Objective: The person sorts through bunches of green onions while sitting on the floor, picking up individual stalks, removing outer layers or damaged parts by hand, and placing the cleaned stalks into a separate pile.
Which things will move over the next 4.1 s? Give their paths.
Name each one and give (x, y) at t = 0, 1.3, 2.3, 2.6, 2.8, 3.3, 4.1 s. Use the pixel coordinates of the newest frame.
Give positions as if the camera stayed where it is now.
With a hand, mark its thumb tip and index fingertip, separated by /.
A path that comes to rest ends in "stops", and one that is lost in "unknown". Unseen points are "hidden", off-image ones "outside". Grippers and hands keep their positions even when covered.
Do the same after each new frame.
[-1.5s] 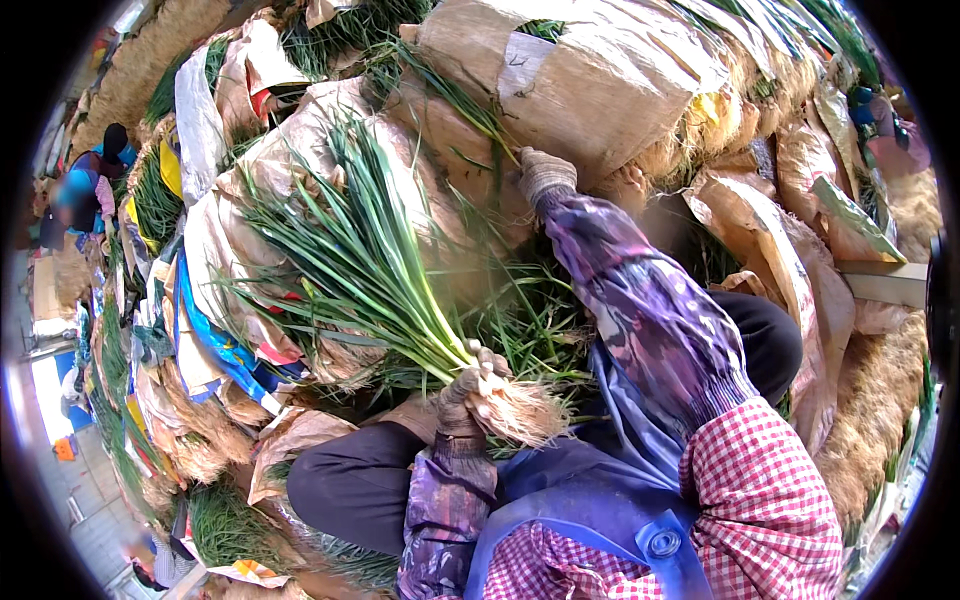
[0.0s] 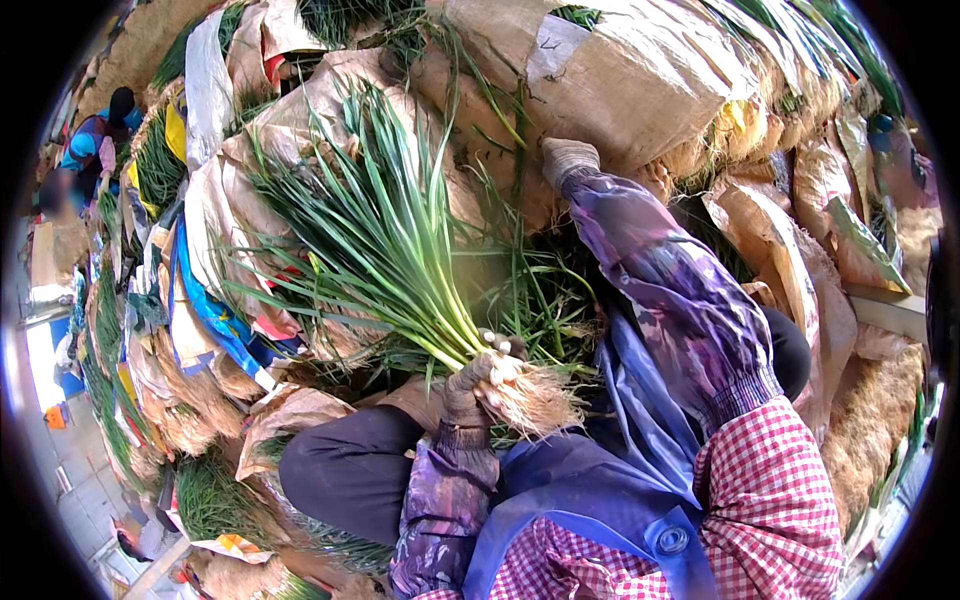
bunch of green onions: (423, 292) (437, 285) (451, 297) (452, 294) (452, 289) (459, 283) (468, 283)
left hand: (483, 360)/(490, 335) (518, 354)/(507, 339) (506, 355)/(503, 338) (508, 349)/(494, 328) (510, 348)/(489, 324) (516, 355)/(502, 342) (528, 343)/(513, 337)
right hand: (555, 161)/(554, 155) (373, 244)/(375, 238) (510, 432)/(495, 423) (500, 352)/(488, 288) (477, 351)/(478, 302) (496, 274)/(506, 267) outside

